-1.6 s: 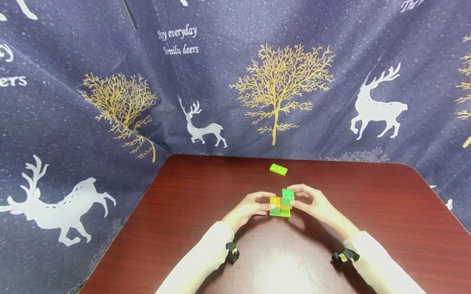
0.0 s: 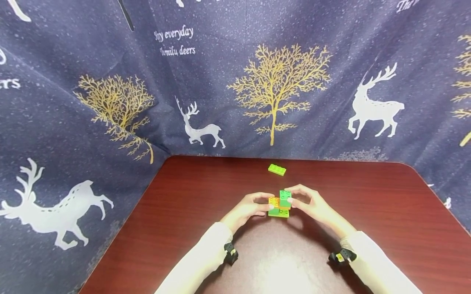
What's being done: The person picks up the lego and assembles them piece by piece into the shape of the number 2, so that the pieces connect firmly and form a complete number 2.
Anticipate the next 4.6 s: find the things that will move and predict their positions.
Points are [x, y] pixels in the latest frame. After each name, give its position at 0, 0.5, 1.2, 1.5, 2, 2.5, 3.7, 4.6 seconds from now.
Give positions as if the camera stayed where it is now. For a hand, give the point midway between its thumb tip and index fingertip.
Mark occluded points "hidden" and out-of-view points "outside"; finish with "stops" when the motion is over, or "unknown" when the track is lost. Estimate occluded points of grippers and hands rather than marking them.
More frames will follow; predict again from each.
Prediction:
right hand: [287, 197] [287, 197] [288, 198] [288, 197] [288, 195] [288, 177] [285, 166] [282, 175]

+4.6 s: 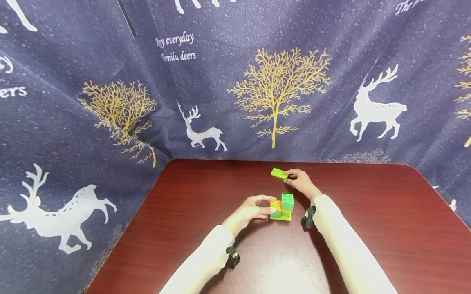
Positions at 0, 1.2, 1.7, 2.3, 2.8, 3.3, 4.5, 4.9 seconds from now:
lime green flat lego plate: [280, 174] [281, 175] [282, 172] [284, 172] [283, 174] [282, 175] [282, 186] [282, 191]
right hand: [284, 177] [287, 179] [288, 175] [290, 176] [289, 176] [289, 178] [289, 191] [291, 196]

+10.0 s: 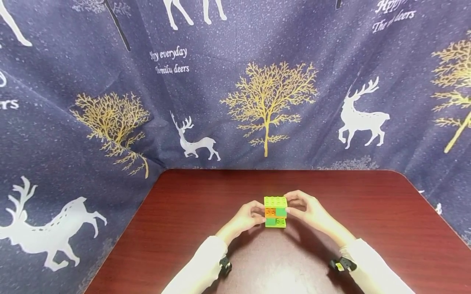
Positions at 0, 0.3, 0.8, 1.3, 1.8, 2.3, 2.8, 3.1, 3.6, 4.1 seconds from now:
lego stack with lime base, green brick and orange plate: [274, 220] [273, 221] [271, 218] [269, 216] [269, 215] [269, 214] stops
green square lego brick: [281, 212] [280, 209] [277, 203] [275, 200] stops
lime green flat lego plate: [275, 202] [274, 198] [272, 193] [270, 191] [271, 190] [271, 189] [271, 189] [271, 190] stops
right hand: [285, 205] [284, 200] [281, 195] stops

